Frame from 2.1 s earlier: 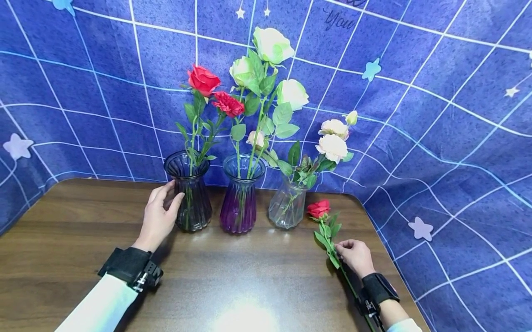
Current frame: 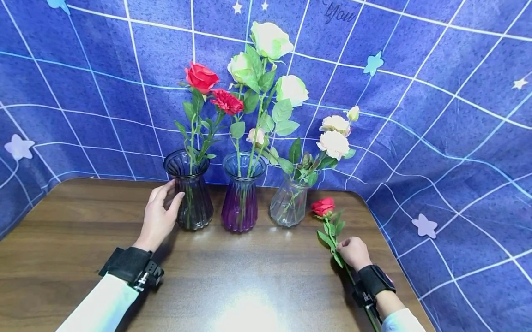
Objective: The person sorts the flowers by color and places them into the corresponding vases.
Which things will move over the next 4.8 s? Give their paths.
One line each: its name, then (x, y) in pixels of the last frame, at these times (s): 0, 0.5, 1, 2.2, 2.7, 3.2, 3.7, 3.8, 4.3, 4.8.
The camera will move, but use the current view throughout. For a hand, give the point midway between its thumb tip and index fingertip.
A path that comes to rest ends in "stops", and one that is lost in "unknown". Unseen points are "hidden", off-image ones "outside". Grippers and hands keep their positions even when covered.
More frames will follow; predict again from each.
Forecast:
long-stemmed red rose: (331, 234) (339, 230) (359, 208) (347, 142) (310, 109) (277, 90) (250, 65) (244, 60) (222, 47) (200, 56)
right hand: (334, 250) (340, 244) (355, 222) (340, 161) (301, 132) (269, 114) (243, 86) (237, 80) (214, 66) (193, 74)

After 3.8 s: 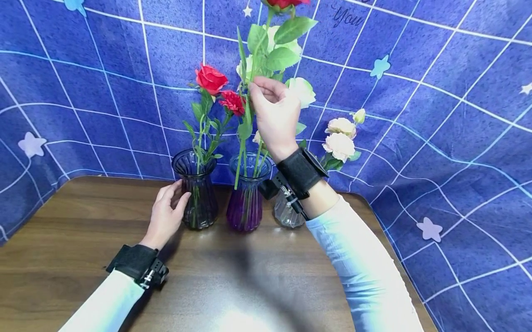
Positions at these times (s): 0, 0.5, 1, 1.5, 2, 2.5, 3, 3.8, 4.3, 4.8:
long-stemmed red rose: (254, 63) (234, 50) (212, 58) (209, 73) (208, 94) (203, 112) (200, 126) (199, 140) (200, 148) (200, 148)
right hand: (247, 82) (225, 68) (205, 76) (201, 92) (200, 110) (198, 127) (195, 141) (200, 153) (205, 155) (217, 153)

